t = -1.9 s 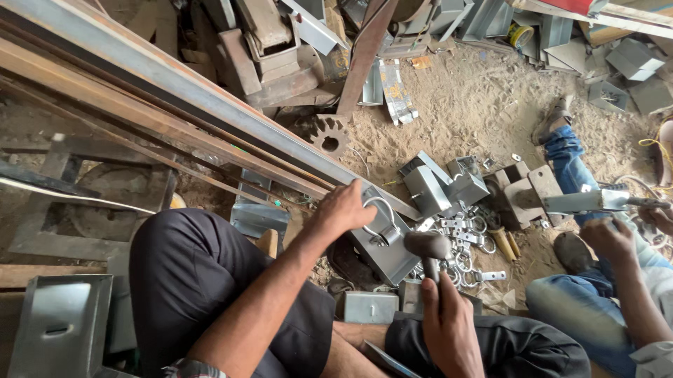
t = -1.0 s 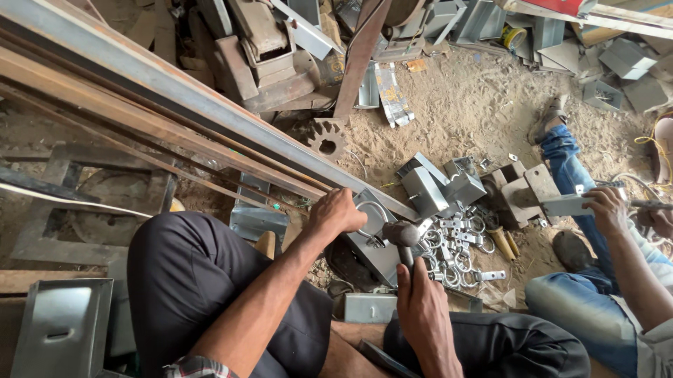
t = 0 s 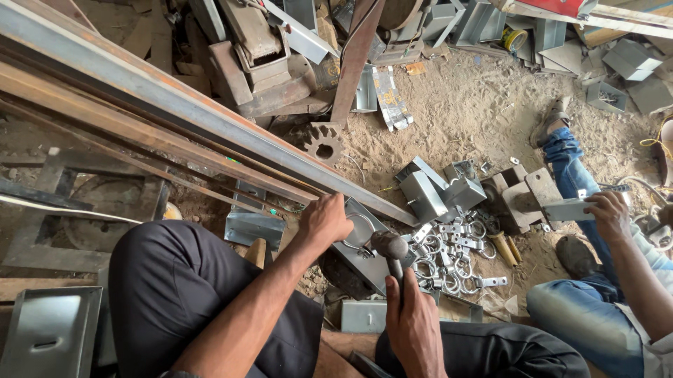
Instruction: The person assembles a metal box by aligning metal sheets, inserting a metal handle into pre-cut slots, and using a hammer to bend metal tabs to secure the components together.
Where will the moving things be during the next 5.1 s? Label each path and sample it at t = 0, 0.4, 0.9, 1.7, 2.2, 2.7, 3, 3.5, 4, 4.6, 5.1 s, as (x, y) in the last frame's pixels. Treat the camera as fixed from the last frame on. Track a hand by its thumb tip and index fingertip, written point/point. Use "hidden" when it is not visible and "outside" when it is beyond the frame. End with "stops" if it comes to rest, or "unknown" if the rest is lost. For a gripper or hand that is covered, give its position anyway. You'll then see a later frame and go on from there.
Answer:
metal hammer: (394, 266) (396, 266) (396, 266) (397, 267) (397, 267) (398, 267) (397, 264) (456, 279) (497, 281) (431, 273) (399, 274)
right hand: (389, 280)/(403, 271) (390, 281)/(404, 272) (390, 284)/(407, 270) (391, 283)/(407, 271) (391, 279)/(406, 270) (391, 282)/(409, 268) (390, 285)/(410, 267) (435, 289)/(438, 296) (469, 300)/(461, 310) (408, 284)/(415, 286) (391, 290)/(402, 290)

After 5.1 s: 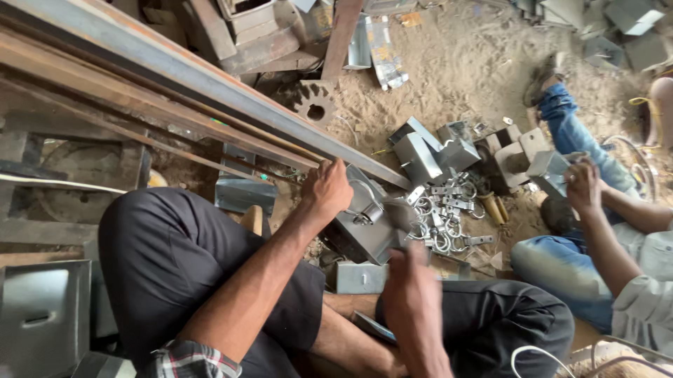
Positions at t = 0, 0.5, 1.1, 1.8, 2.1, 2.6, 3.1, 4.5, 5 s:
metal hammer: (403, 235) (394, 239) (395, 225) (411, 228) (448, 248) (436, 258) (423, 259) (403, 263) (404, 264)
shallow metal box with ring handle: (369, 214) (370, 218) (362, 215) (365, 219) (367, 219) (369, 169) (362, 152) (359, 207) (361, 209)
left hand: (340, 185)/(332, 167) (342, 187)/(337, 175) (339, 181)/(335, 173) (339, 188)/(337, 175) (338, 189)/(335, 181) (327, 157)/(320, 138) (319, 151)/(321, 152) (326, 185)/(314, 165) (332, 191)/(317, 154)
right hand: (395, 251)/(405, 251) (392, 256)/(405, 248) (390, 250)/(400, 249) (415, 243)/(408, 250) (449, 232)/(440, 240) (428, 251)/(428, 261) (423, 254)/(415, 258) (403, 242)/(396, 251) (403, 243)/(399, 257)

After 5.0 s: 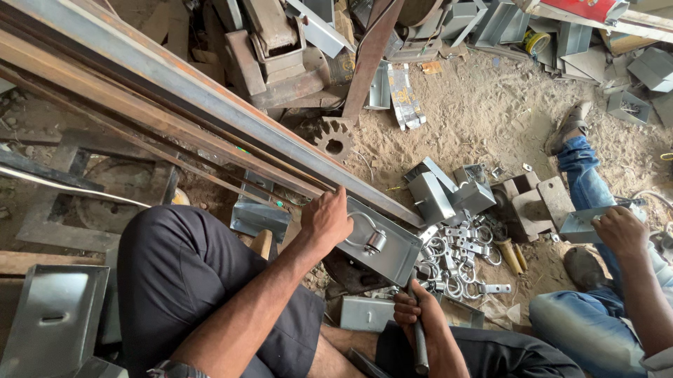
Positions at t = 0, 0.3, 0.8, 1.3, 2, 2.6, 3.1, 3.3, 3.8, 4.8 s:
left hand: (348, 222)/(337, 185) (373, 258)/(382, 198) (369, 273)/(377, 200) (392, 247)/(390, 216) (392, 260)/(374, 224) (390, 256)/(376, 227) (388, 253)/(377, 229) (390, 254)/(378, 225) (385, 233)/(388, 217) (384, 204)/(381, 192)

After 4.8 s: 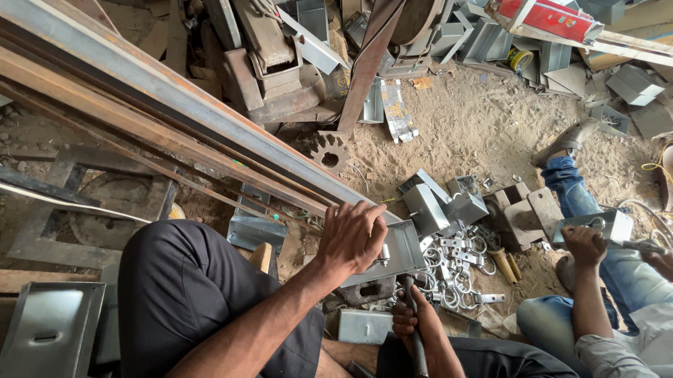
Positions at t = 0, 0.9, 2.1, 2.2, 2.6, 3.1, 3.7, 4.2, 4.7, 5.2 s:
metal hammer: (411, 307) (412, 306) (412, 306) (412, 305) (411, 305) (411, 305) (415, 312) (437, 274) (403, 274) (406, 285)
left hand: (382, 219)/(378, 206) (361, 250)/(353, 237) (349, 228)/(348, 235) (348, 227)/(347, 231) (349, 226)/(348, 224) (353, 229)/(349, 237) (356, 230)/(352, 239) (354, 228)/(353, 233) (355, 231)/(354, 235) (358, 229)/(359, 235)
right hand: (413, 287)/(401, 295) (415, 286)/(400, 296) (414, 286)/(400, 295) (414, 286)/(400, 296) (414, 286)/(400, 296) (414, 285)/(400, 294) (416, 288)/(401, 294) (430, 286)/(426, 291) (399, 291)/(405, 300) (398, 302)/(411, 302)

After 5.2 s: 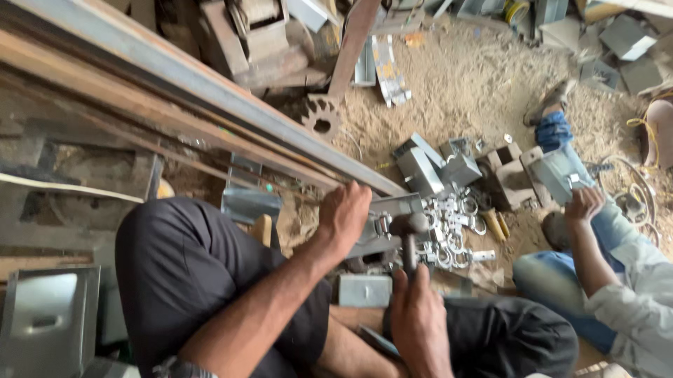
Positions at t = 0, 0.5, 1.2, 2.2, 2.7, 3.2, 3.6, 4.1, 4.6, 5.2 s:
metal hammer: (409, 250) (421, 247) (420, 239) (418, 267) stops
right hand: (401, 267)/(414, 267) (412, 271)/(427, 271) (415, 262)/(433, 249) (415, 248)/(416, 258) (410, 249)/(412, 261) stops

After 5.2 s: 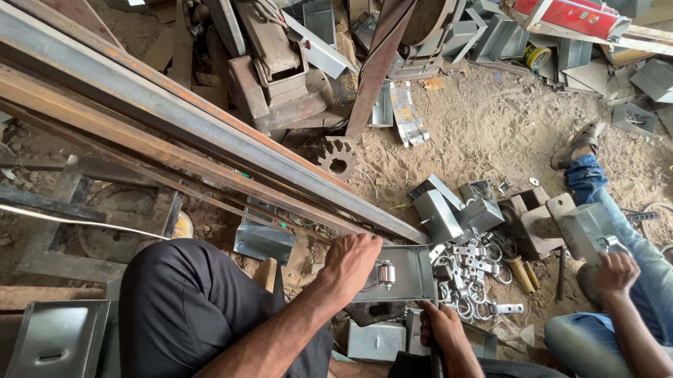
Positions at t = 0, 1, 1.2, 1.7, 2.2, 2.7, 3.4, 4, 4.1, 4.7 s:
left hand: (361, 247)/(362, 246) (362, 254)/(366, 249) (362, 253)/(366, 248) (361, 253)/(366, 249) (363, 252)/(365, 249) (361, 253)/(365, 248) (356, 224)/(388, 215) (365, 229)/(384, 218) (375, 229)/(385, 217) (353, 244)/(363, 243)

